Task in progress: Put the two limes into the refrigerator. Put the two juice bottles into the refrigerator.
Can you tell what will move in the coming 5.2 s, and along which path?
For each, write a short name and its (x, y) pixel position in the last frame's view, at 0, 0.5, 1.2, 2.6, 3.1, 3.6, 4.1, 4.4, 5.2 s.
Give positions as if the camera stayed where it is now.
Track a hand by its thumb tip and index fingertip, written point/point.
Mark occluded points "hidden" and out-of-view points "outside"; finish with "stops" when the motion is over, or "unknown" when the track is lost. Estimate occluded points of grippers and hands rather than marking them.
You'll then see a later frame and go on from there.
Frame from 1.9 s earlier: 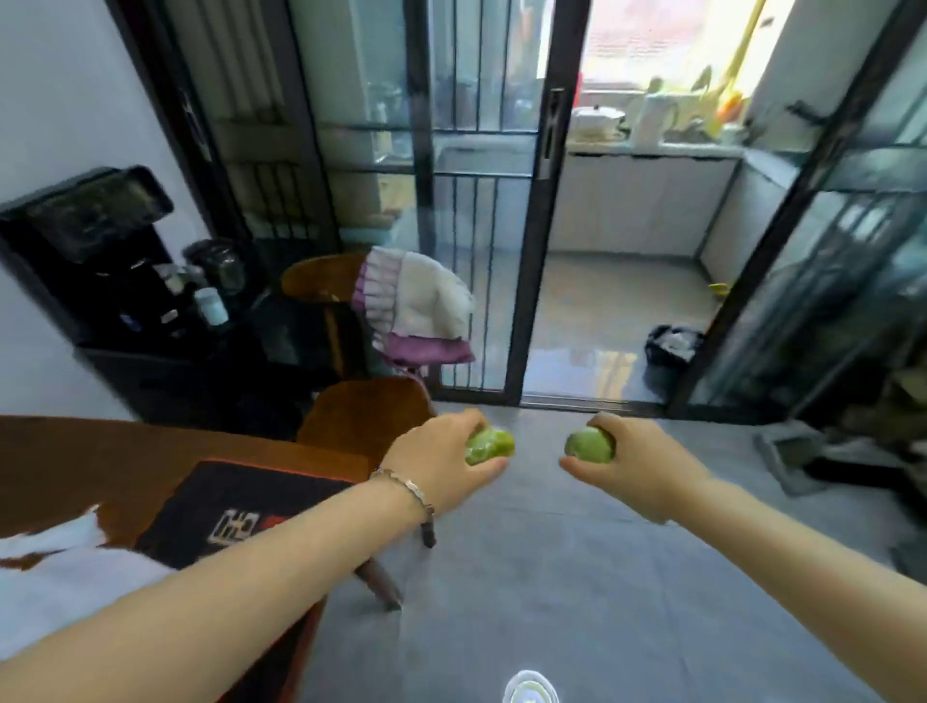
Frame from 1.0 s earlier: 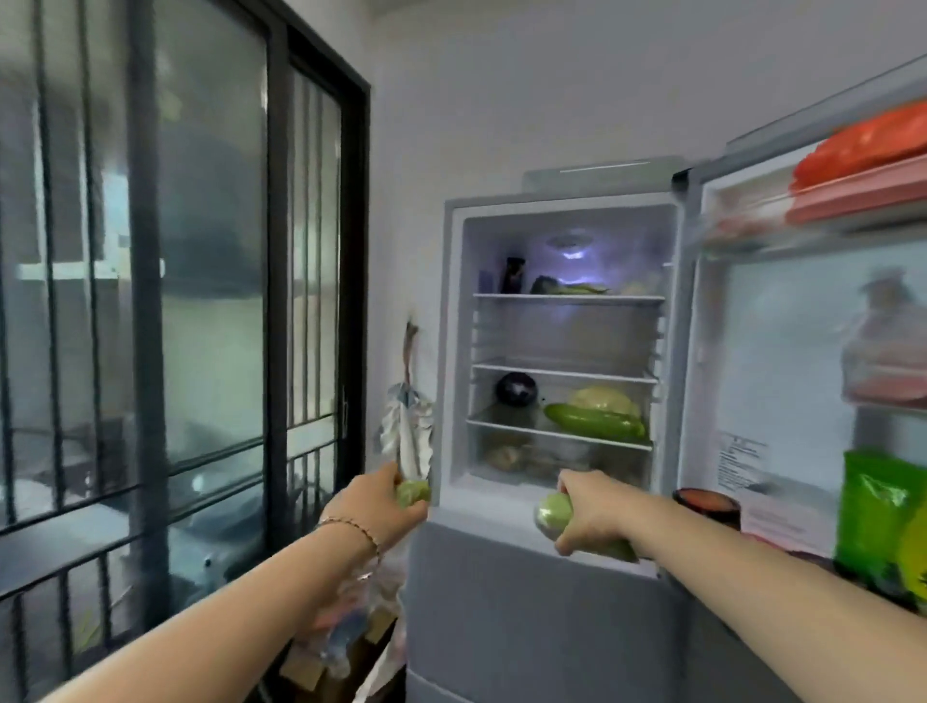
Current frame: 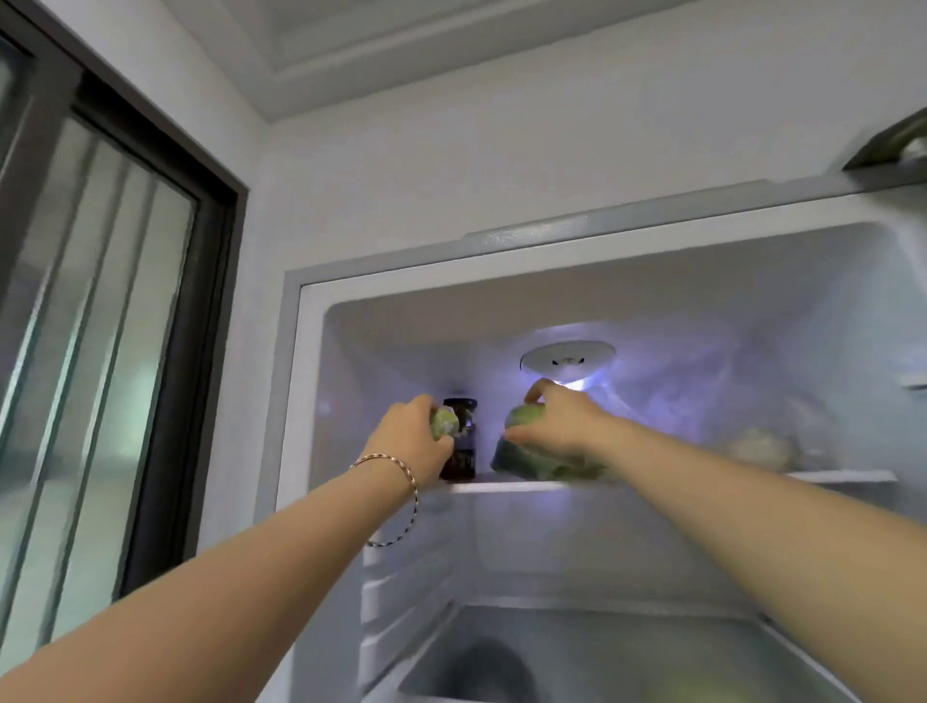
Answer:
small green lime: (443, 422) (443, 471) (455, 469) stops
larger pale green lime: (526, 420) (499, 456) (488, 460) stops
left hand: (447, 441)/(438, 418) (444, 463)/(452, 452) (453, 460)/(447, 452) unknown
right hand: (507, 429)/(520, 411) (489, 457)/(493, 430) (486, 469)/(476, 438) outside unknown

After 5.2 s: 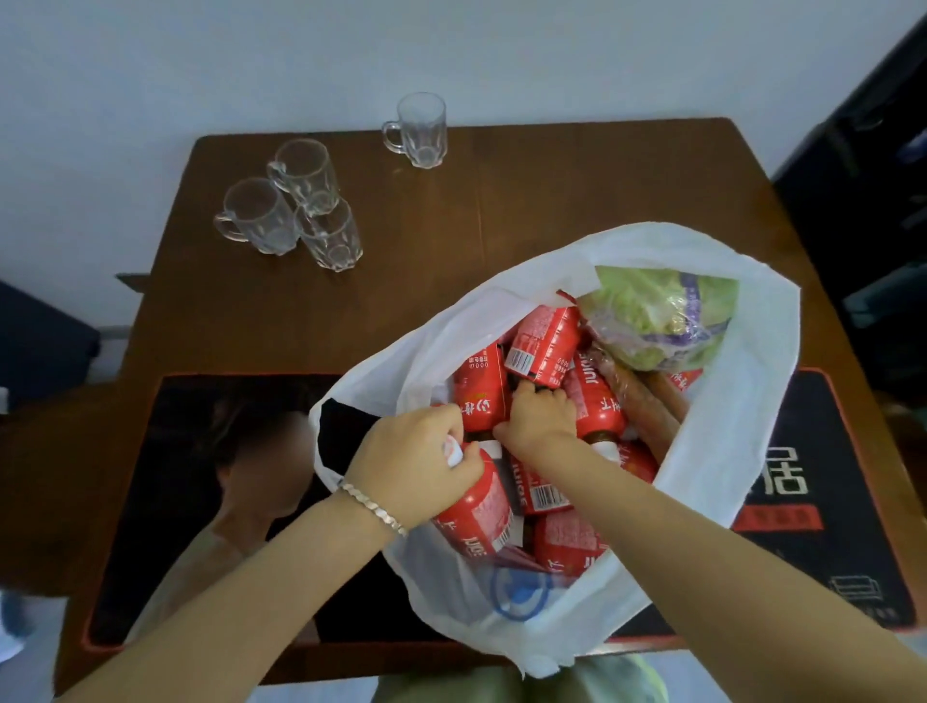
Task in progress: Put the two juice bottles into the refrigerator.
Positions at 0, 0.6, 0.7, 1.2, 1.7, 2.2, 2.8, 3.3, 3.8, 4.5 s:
red juice bottle: (472, 504) (493, 498) (496, 492) outside hidden hidden hidden hidden hidden hidden
red juice bottle: (539, 471) (550, 471) (547, 470) outside hidden hidden hidden hidden hidden hidden
left hand: (486, 432)/(455, 450) (512, 452)/(474, 451) (515, 463)/(481, 452) outside/(904, 499) unknown
right hand: (499, 421)/(522, 390) (546, 470)/(560, 432) (537, 461)/(558, 431) outside unknown

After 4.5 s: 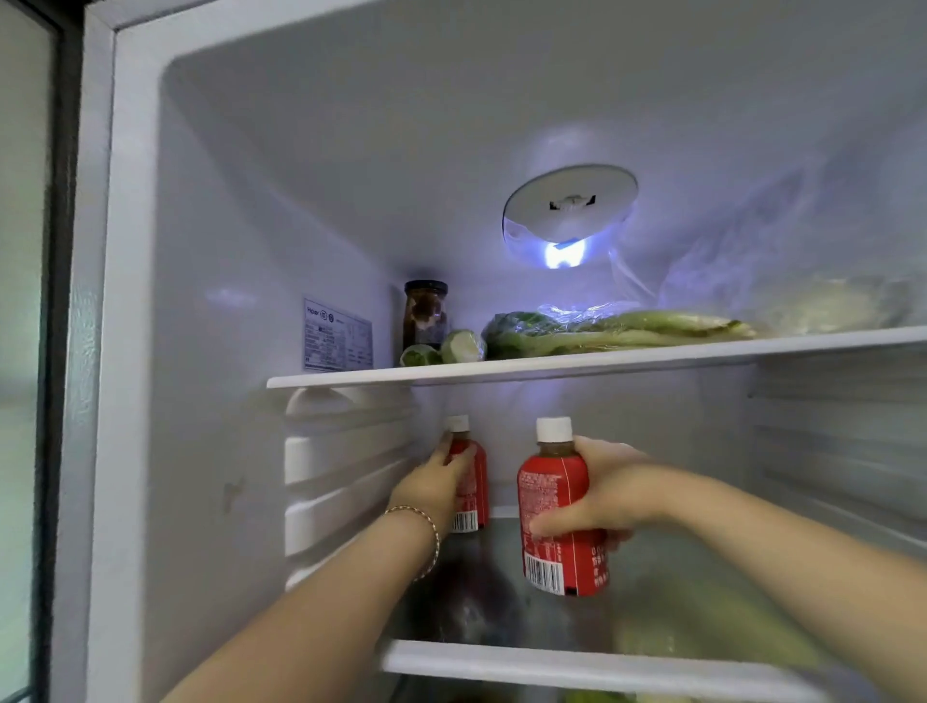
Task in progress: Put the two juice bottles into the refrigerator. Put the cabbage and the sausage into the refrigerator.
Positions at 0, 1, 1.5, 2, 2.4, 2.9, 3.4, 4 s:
red juice bottle: (463, 481) (441, 475) (443, 548) stops
red juice bottle: (562, 517) (498, 484) stops
left hand: (454, 487)/(475, 437) (448, 507)/(449, 469) outside unknown
right hand: (524, 531)/(537, 476) (523, 536)/(530, 520) outside unknown

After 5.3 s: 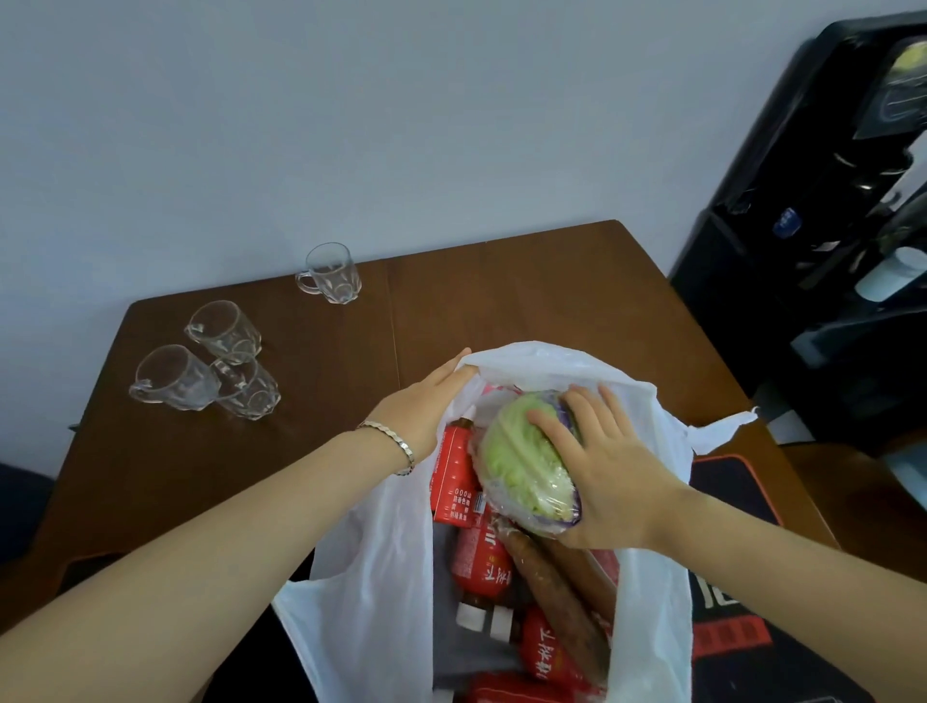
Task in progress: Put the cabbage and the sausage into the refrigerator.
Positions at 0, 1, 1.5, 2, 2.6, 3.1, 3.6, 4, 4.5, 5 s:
plastic-wrapped green cabbage: (533, 461) (725, 597) (739, 629) outside hidden hidden hidden hidden hidden hidden
wrapped brown sausage: (558, 602) (587, 658) (577, 681) outside hidden hidden hidden hidden hidden hidden
white plastic shopping bag: (500, 544) outside outside outside hidden hidden hidden hidden hidden hidden
left hand: (412, 422)/(475, 361) (538, 616)/(561, 560) (540, 634)/(548, 580) (706, 653)/(700, 608) unknown
right hand: (533, 531)/(529, 419) (701, 661)/(733, 475) (700, 673)/(755, 506) outside unknown

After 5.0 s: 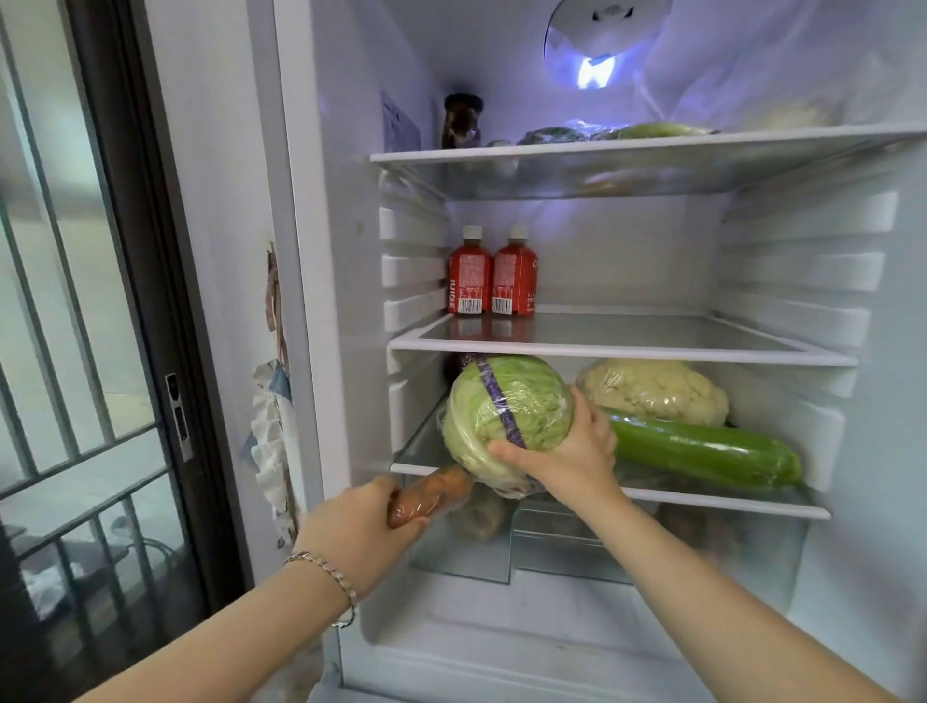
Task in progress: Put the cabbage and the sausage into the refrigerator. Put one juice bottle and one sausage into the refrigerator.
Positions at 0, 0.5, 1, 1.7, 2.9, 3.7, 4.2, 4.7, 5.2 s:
plastic-wrapped green cabbage: (507, 423) (494, 421) (467, 393) (476, 405) stops
wrapped brown sausage: (429, 496) (419, 504) (396, 477) (478, 455) (498, 154) (528, 134) stops
left hand: (428, 501)/(408, 489) (421, 508)/(400, 501) (393, 481)/(376, 473) (469, 482)/(469, 433) (465, 128)/(458, 161) (366, 364)/(340, 381) unknown
right hand: (487, 448)/(566, 374) (472, 461)/(532, 372) (440, 403)/(503, 358) (465, 496)/(448, 438) (514, 150)/(514, 137) (442, 407)/(446, 404) unknown

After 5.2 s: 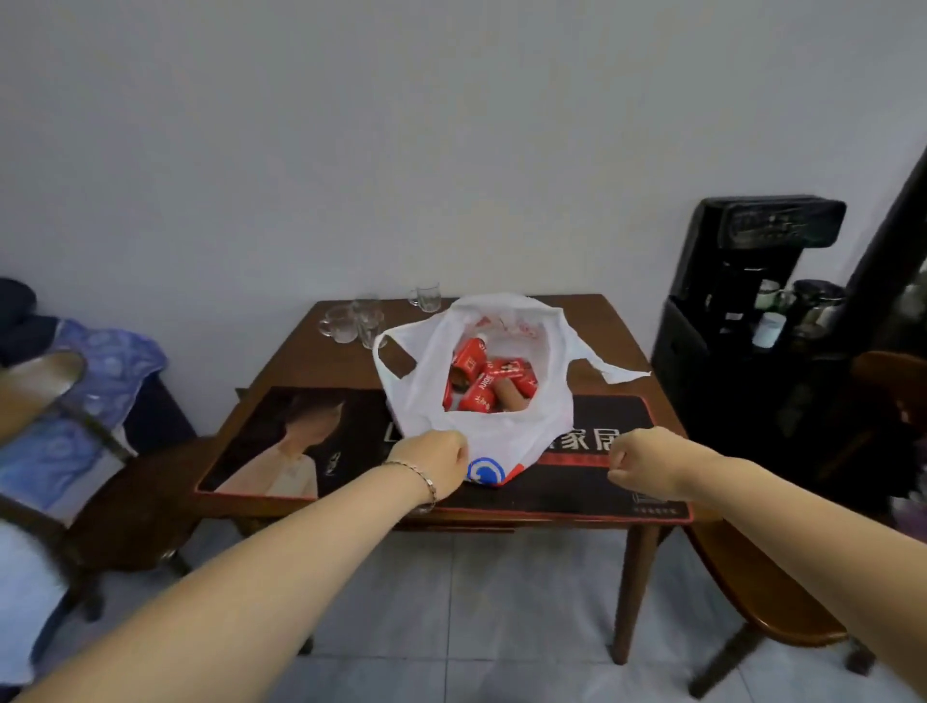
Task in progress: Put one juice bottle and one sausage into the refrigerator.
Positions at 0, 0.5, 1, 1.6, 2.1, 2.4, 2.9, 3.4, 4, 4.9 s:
wrapped brown sausage: (508, 394) (505, 378) (502, 367) (515, 355) (848, 468) hidden hidden hidden hidden hidden
red juice bottle: (468, 361) (467, 338) (466, 325) (476, 340) (749, 377) outside hidden hidden hidden hidden
left hand: (463, 450)/(464, 457) (444, 377)/(447, 376) (485, 359)/(482, 333) (485, 372)/(483, 358) (760, 424)/(781, 373) outside unknown
right hand: (603, 471)/(604, 476) (516, 362)/(515, 374) (502, 394)/(514, 391) (513, 383)/(521, 383) (831, 531)/(845, 521) unknown

